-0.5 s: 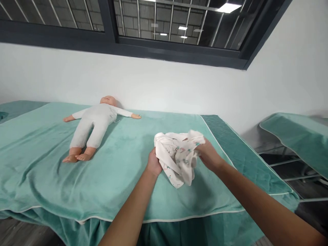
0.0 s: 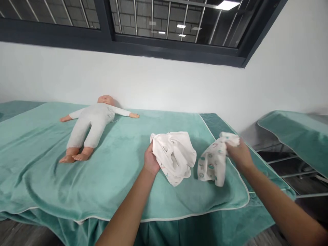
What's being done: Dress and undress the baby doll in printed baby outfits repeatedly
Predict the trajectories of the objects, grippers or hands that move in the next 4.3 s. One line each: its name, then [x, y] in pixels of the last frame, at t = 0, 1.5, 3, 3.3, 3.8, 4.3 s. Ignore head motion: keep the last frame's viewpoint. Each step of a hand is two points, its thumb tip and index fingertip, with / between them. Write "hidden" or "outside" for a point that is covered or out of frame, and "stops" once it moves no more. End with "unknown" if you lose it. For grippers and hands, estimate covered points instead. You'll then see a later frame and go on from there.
white printed baby shirt: [174, 156] [168, 150] [157, 136] [159, 146] [154, 151] [156, 142]
left hand: [156, 139]/[165, 137] [162, 131]/[161, 130] [116, 113]/[119, 112] [127, 122]/[124, 119] [146, 137]/[143, 133] [145, 128]/[141, 122]
right hand: [220, 143]/[220, 140] [211, 143]/[212, 140] [195, 117]/[187, 115] [184, 118]/[181, 118] [156, 136]/[162, 131] [163, 130]/[165, 119]

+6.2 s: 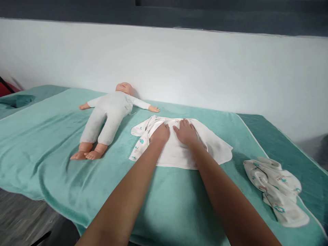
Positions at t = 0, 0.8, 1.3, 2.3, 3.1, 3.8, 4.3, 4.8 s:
white printed baby shirt: [175, 146] [177, 142] [182, 145] [182, 141] [184, 145] [175, 140] [172, 142] [172, 142]
left hand: [167, 123]/[163, 124] [172, 147]/[168, 136] [171, 147]/[169, 139] [170, 146]/[170, 140] [170, 147]/[170, 141] [174, 156]/[169, 164] [135, 139]/[138, 127] [125, 121]/[124, 118]
right hand: [175, 126]/[182, 120] [183, 149]/[184, 141] [208, 147]/[207, 153] [234, 129]/[232, 124] [203, 168]/[212, 174] [179, 142]/[186, 133] [182, 144]/[190, 135] [182, 145]/[187, 136]

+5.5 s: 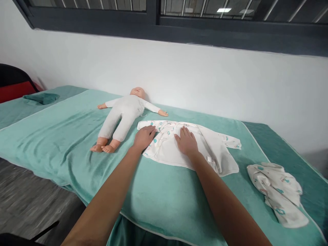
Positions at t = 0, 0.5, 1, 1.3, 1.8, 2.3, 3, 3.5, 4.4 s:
baby doll: [127, 110] [127, 110] [127, 110] [127, 110] [127, 110] [127, 110] [127, 110] [132, 110] [189, 137]
left hand: [156, 130]/[158, 129] [170, 140]/[171, 134] [159, 123]/[158, 123] [159, 124]/[157, 124] [172, 140]/[173, 135] [161, 159]/[164, 149] [115, 115]/[113, 110] [122, 104]/[127, 109] [187, 139]/[185, 135]
right hand: [177, 134]/[182, 128] [183, 134]/[189, 129] [183, 134]/[189, 129] [180, 135]/[184, 128] [181, 131]/[186, 125] [189, 142]/[198, 136] [146, 102]/[157, 97] unknown

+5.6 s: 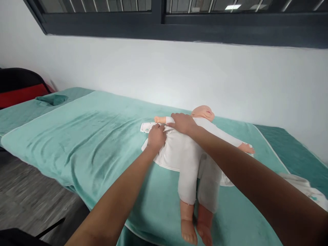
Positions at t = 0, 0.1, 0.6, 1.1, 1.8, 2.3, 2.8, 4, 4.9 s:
white printed baby shirt: [171, 150] [172, 150] [173, 150] [173, 152] [173, 150] [172, 150] [169, 146] [182, 138] [209, 158]
baby doll: [197, 149] [198, 149] [204, 153] [203, 152] [204, 146] [202, 144] [191, 140] [190, 143] [184, 138]
left hand: [165, 130]/[166, 130] [163, 128]/[163, 130] [159, 127]/[158, 126] [166, 130]/[167, 131] [165, 126]/[162, 127] [169, 126]/[169, 127] [184, 112]/[185, 116] [185, 146]/[184, 153] [219, 132]/[224, 130]
right hand: [167, 122]/[172, 120] [167, 123]/[173, 121] [168, 130]/[176, 130] [169, 128]/[174, 128] [229, 132]/[225, 136] [221, 131]/[221, 126] [211, 132]/[210, 124] [210, 133]/[206, 128] [238, 136]/[238, 138]

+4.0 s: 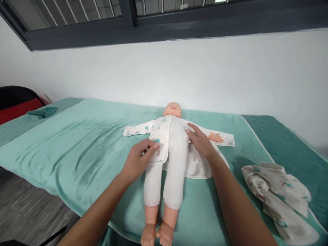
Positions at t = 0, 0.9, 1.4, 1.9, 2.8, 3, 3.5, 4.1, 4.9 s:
white printed baby shirt: [160, 137] [198, 151] [200, 143] [202, 145] [175, 132] [173, 135] [170, 141] [167, 143] [165, 142]
baby doll: [173, 141] [169, 136] [166, 135] [165, 136] [169, 145] [169, 145] [169, 145] [169, 145] [166, 148]
left hand: [157, 144]/[158, 152] [199, 127]/[205, 125] [195, 126]/[200, 125] [200, 127]/[200, 120] [172, 112]/[172, 114] [174, 121]/[173, 115] [144, 162]/[144, 152] [144, 161]/[146, 163] [153, 137]/[156, 138]
right hand: [188, 129]/[187, 124] [219, 128]/[219, 131] [229, 123]/[237, 130] [217, 121]/[216, 121] [176, 151]/[171, 152] [177, 155]/[171, 159] [193, 163]/[196, 155] [195, 168]/[193, 165] [186, 140]/[188, 145]

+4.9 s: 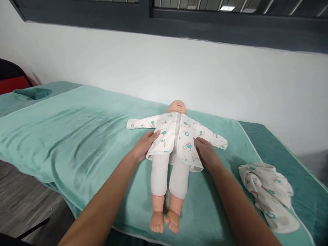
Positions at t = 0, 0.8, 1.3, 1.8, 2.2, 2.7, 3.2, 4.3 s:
white printed baby shirt: [176, 137] [187, 129] stops
white printed baby pants: [268, 193] [268, 193] [262, 181] [212, 145] [182, 153] [194, 166] [167, 154] [158, 168]
baby doll: [174, 143] [188, 137] [173, 224] stops
left hand: [161, 131]/[163, 133] [167, 132]/[165, 127] [158, 161]/[162, 155] [196, 184]/[189, 159] [139, 138]/[152, 131] [183, 123]/[185, 106] unknown
right hand: [192, 138]/[193, 142] [204, 141]/[201, 137] [263, 199]/[262, 191] unknown

